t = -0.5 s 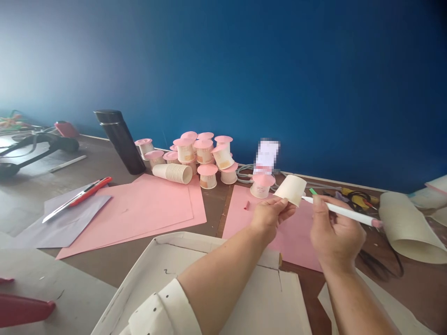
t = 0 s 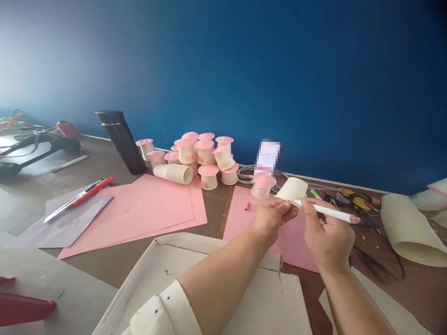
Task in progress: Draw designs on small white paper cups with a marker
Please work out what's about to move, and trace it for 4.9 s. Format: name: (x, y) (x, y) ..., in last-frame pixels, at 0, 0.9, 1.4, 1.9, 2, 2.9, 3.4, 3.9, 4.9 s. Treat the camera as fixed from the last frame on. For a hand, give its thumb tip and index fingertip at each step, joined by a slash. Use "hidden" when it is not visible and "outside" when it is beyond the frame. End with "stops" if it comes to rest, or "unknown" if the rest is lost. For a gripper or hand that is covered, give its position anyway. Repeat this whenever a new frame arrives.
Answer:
small white paper cup: (293, 190) (293, 190) (293, 192) (297, 193) (293, 192) (299, 193) (302, 188) (321, 197) (294, 187)
white marker with pink end: (326, 211) (326, 210) (328, 211) (331, 211) (326, 210) (329, 211) (336, 215) (356, 220) (345, 217)
left hand: (295, 199)/(294, 204) (299, 203)/(299, 207) (300, 206)/(301, 213) (298, 208)/(297, 217) (296, 208)/(297, 218) (292, 211)/(295, 222) (304, 202)/(306, 204) (319, 217)/(319, 212) (288, 197)/(290, 198)
right hand: (307, 203)/(306, 201) (306, 203)/(303, 201) (308, 203)/(306, 202) (308, 203)/(306, 202) (307, 203)/(304, 202) (311, 203)/(308, 202) (321, 197)/(319, 196) (333, 195)/(314, 195) (325, 206)/(319, 197)

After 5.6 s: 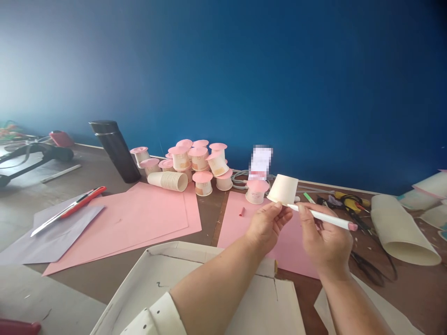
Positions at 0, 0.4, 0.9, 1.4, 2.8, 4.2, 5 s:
white marker with pink end: (322, 217) (320, 216) (321, 217) (317, 216) (318, 214) (345, 216) (328, 216)
left hand: (282, 202)/(285, 202) (282, 202)/(285, 204) (287, 203)/(290, 205) (289, 204)/(294, 207) (284, 204)/(287, 205) (285, 206)/(287, 207) (283, 204)/(284, 204)
right hand: (302, 210)/(298, 205) (302, 208)/(299, 204) (300, 210)/(298, 205) (298, 209)/(295, 205) (298, 208)/(296, 206) (327, 203)/(332, 195) (304, 209)/(303, 206)

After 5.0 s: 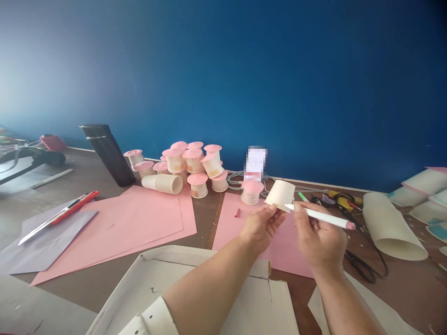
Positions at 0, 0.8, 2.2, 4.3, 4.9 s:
white marker with pink end: (320, 216) (310, 213) (313, 213) (326, 213) (309, 213)
right hand: (297, 209)/(296, 206) (291, 209)/(289, 206) (293, 209)/(291, 206) (311, 206)/(305, 198) (292, 209)/(291, 207)

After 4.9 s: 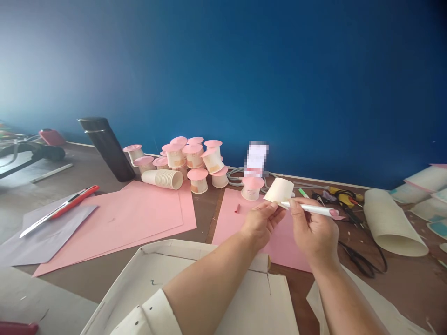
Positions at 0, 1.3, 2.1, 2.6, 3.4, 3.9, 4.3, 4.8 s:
small white paper cup: (280, 191) (282, 193) (280, 194) (281, 195) (285, 195) (291, 196) (304, 205) (301, 219)
white marker with pink end: (309, 208) (322, 210) (323, 211) (320, 210) (319, 210) (318, 211) (323, 208) (328, 206)
left hand: (279, 201)/(280, 201) (277, 201)/(277, 201) (274, 201)/(273, 202) (275, 202)/(276, 201) (291, 210)/(287, 204) (292, 210)/(289, 198) (299, 223)/(300, 209) (278, 198)/(301, 202)
right hand: (293, 204)/(292, 202) (302, 203)/(299, 199) stops

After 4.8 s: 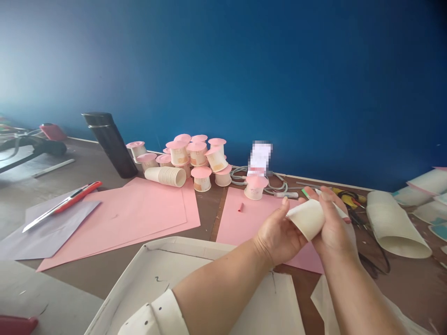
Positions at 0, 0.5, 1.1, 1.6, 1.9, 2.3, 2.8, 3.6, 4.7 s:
small white paper cup: (307, 219) (275, 197) (277, 197) (281, 195) (284, 197) (287, 199) (283, 197) (286, 198) (287, 200)
white marker with pink end: (334, 207) (341, 210) (315, 212) (326, 213) (330, 214) (335, 213) (334, 212) (336, 212) (330, 208)
left hand: (285, 197)/(308, 203) (259, 187)/(267, 187) (261, 188)/(272, 187) (287, 206)/(291, 203) (298, 212)/(308, 202) (296, 216)/(308, 207) (293, 217)/(300, 211) (296, 221)/(300, 207) (293, 224)/(300, 201)
right hand: (322, 194)/(323, 187) (327, 201)/(330, 185) (295, 206)/(294, 198) (304, 203)/(302, 197) (307, 203)/(305, 198) (311, 202)/(309, 198) (312, 201)/(308, 199) (313, 202)/(310, 199) (310, 202)/(305, 197)

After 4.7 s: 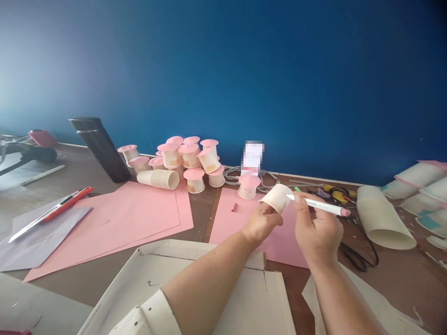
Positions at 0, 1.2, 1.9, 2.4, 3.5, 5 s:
left hand: (283, 222)/(291, 198) (283, 221)/(290, 202) (283, 220)/(290, 202) (282, 218)/(287, 198) (279, 213)/(287, 196) (273, 210)/(278, 195)

